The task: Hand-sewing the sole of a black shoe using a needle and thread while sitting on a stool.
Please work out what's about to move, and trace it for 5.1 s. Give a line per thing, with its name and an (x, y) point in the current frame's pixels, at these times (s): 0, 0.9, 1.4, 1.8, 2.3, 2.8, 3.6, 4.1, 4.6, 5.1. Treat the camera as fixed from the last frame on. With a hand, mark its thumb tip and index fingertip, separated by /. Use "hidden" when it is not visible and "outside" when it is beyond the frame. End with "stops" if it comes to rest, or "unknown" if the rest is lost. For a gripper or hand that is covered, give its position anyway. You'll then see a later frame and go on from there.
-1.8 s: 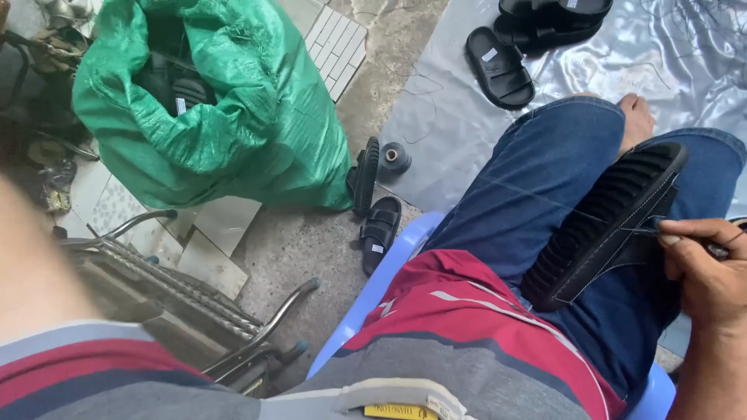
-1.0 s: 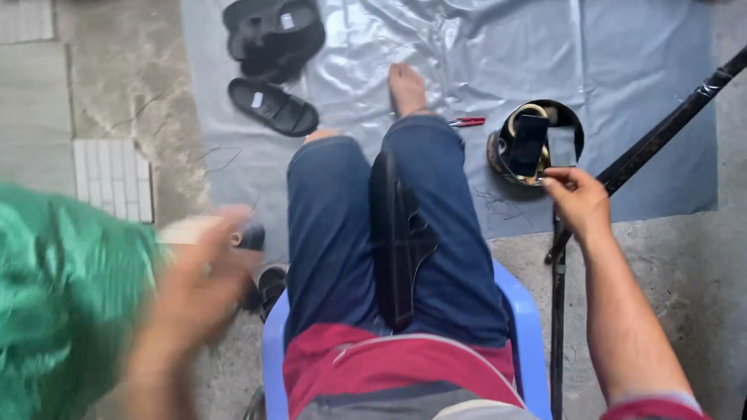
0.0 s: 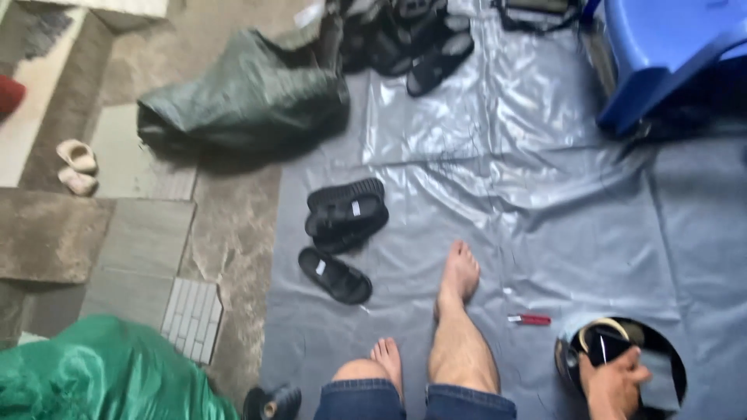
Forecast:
right hand: (582, 354)/(641, 350) (559, 365)/(579, 350) outside outside outside outside outside outside outside outside

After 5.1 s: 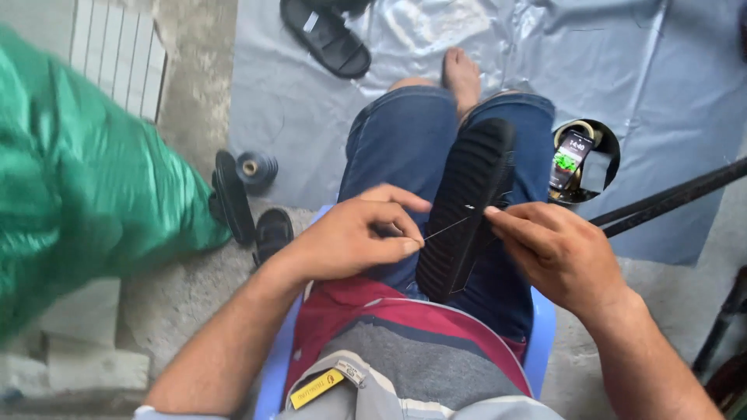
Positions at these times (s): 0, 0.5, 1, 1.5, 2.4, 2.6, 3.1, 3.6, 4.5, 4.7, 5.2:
sewing awl needle: (481, 210) (479, 209) (529, 205) (511, 217) (501, 214) (499, 214) (525, 218) (521, 213) (486, 208) stops
thin sewing thread: (444, 230) (467, 209) (512, 209) (495, 216) (516, 215) (470, 228) (472, 211) (475, 205) (480, 208) (459, 205) (410, 199)
left hand: (416, 241)/(426, 241) (454, 218)/(466, 192) (460, 228)/(490, 199) (487, 220)/(493, 214) (448, 242)/(467, 224) (434, 225)/(446, 207) (456, 252)/(465, 192) (430, 211)/(455, 194) (463, 228)/(480, 169) (463, 228)/(480, 170) (468, 229)/(483, 175)
right hand: (501, 228)/(488, 211) (493, 229)/(485, 210) (570, 246)/(535, 207) (504, 238)/(503, 205) (577, 208)/(596, 183) (499, 219)/(500, 205) (503, 215)/(500, 203) (503, 209)/(498, 200) (516, 222)/(488, 200) (514, 225)/(487, 201) (509, 225)/(488, 206)

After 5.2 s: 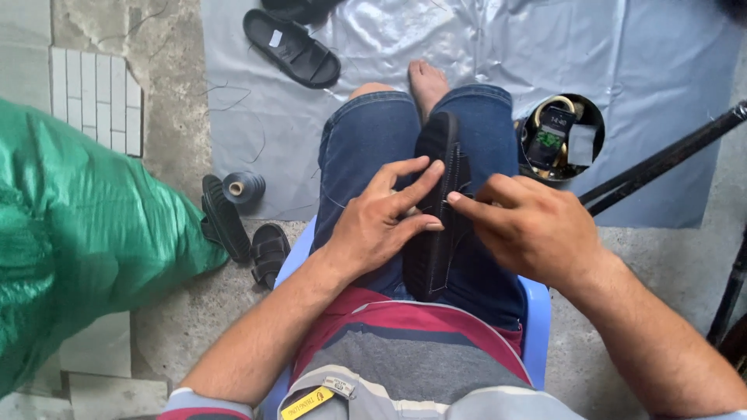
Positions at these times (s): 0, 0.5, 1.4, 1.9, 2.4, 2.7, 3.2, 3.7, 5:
sewing awl needle: (452, 202) (454, 197) (441, 200) (470, 190) (495, 209) (453, 202) (454, 223) (455, 236) (481, 204)
thin sewing thread: (373, 202) (328, 203) (421, 199) (460, 195) (468, 201) (441, 206) (444, 222) (448, 213) (442, 209)
left hand: (437, 224)/(440, 169) (445, 223)/(444, 163) (414, 209)/(418, 197) (409, 217)/(450, 178) (449, 209)/(455, 199) (437, 228)/(440, 219) (427, 239)/(433, 235) (428, 230)/(433, 225) (411, 280)/(432, 286)
right hand: (475, 215)/(451, 198) (468, 205)/(457, 198) (465, 219)/(446, 201) (511, 228)/(475, 189) (477, 227)/(475, 179) (460, 218)/(460, 216) (456, 230)/(458, 226) (453, 251)/(445, 230) (459, 197)/(455, 191)

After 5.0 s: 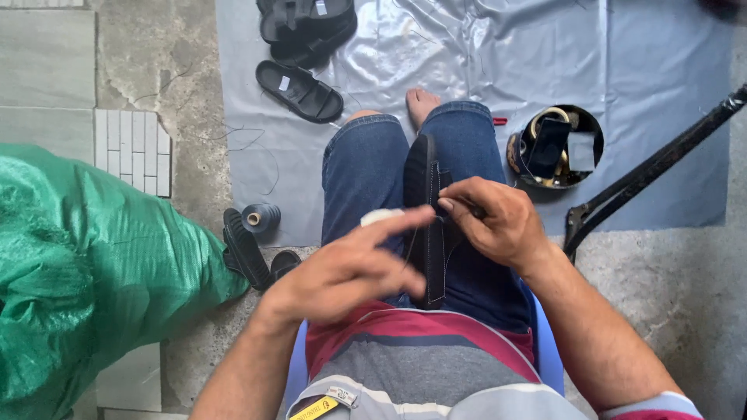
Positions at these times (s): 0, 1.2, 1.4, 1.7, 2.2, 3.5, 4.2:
sewing awl needle: (465, 207) (443, 209) (441, 207) (440, 208) (439, 206) (439, 202) (427, 203)
thin sewing thread: (425, 212) (414, 214) (339, 212) (339, 211) (337, 212) hidden (411, 203)
left hand: (397, 275)/(417, 280) (402, 221)/(404, 176) (425, 229)/(424, 171) (423, 226)/(423, 169) (424, 227)/(423, 170) (434, 225)/(428, 165) (396, 218)/(402, 207)
right hand: (444, 202)/(440, 197) (481, 221)/(449, 203) (477, 219)/(443, 201) (476, 218)/(441, 200) (472, 218)/(438, 202) (454, 213)/(444, 207) (452, 216)/(434, 204)

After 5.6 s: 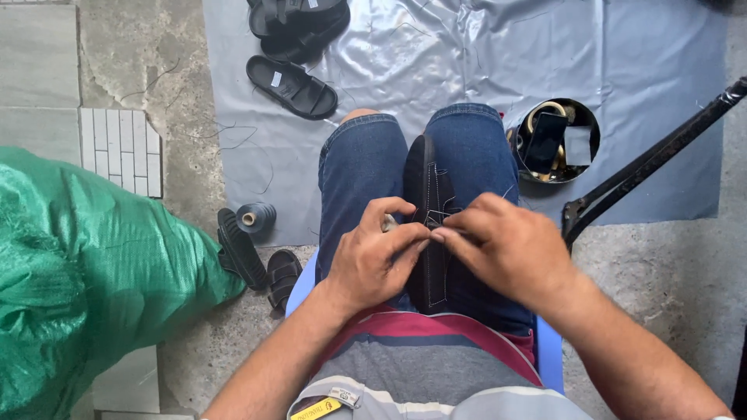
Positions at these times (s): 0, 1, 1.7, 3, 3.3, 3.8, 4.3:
sewing awl needle: (448, 229) (446, 210) (450, 208) (435, 213) (434, 210) (437, 208) (439, 207)
thin sewing thread: (434, 218) (415, 223) (425, 211) hidden hidden hidden (407, 226)
left hand: (425, 242)/(427, 233) (386, 257)/(398, 251) (398, 234)/(414, 213) (420, 234)/(420, 184) (423, 231)/(421, 185) (433, 230)/(421, 174) (383, 244)/(388, 238)
right hand: (441, 234)/(449, 228) (437, 208)/(434, 202) (435, 208)/(434, 201) (466, 227)/(435, 209) (458, 222)/(436, 206) (457, 219)/(441, 209) (460, 221)/(446, 208)

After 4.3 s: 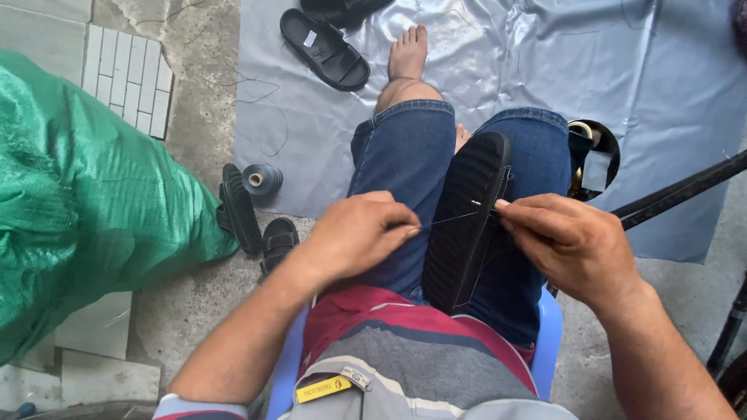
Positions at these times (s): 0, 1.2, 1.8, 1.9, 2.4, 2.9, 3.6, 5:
black sandal with white stitching: (466, 222) (478, 232) (480, 231) (478, 233) (479, 235) (477, 235) (477, 234) (467, 228)
sewing awl needle: (488, 207) (528, 204) (496, 225) (494, 231) (513, 228) (510, 213) (506, 208) (487, 206)
thin sewing thread: (449, 219) (514, 217) (489, 220) (485, 221) (489, 234) (473, 214) (421, 202) hidden
left hand: (422, 233)/(425, 228) (496, 236)/(505, 199) (472, 243)/(477, 237) (469, 245)/(474, 241) (445, 225)/(467, 200) (459, 257)/(467, 211) (363, 157)/(365, 147) (472, 225)/(485, 175)
right hand: (507, 225)/(496, 209) (563, 240)/(538, 198) (502, 228)/(501, 230) (491, 238)/(494, 234) (523, 224)/(524, 203) (496, 208)/(498, 198) (531, 234)/(510, 198) (509, 214)/(490, 204)

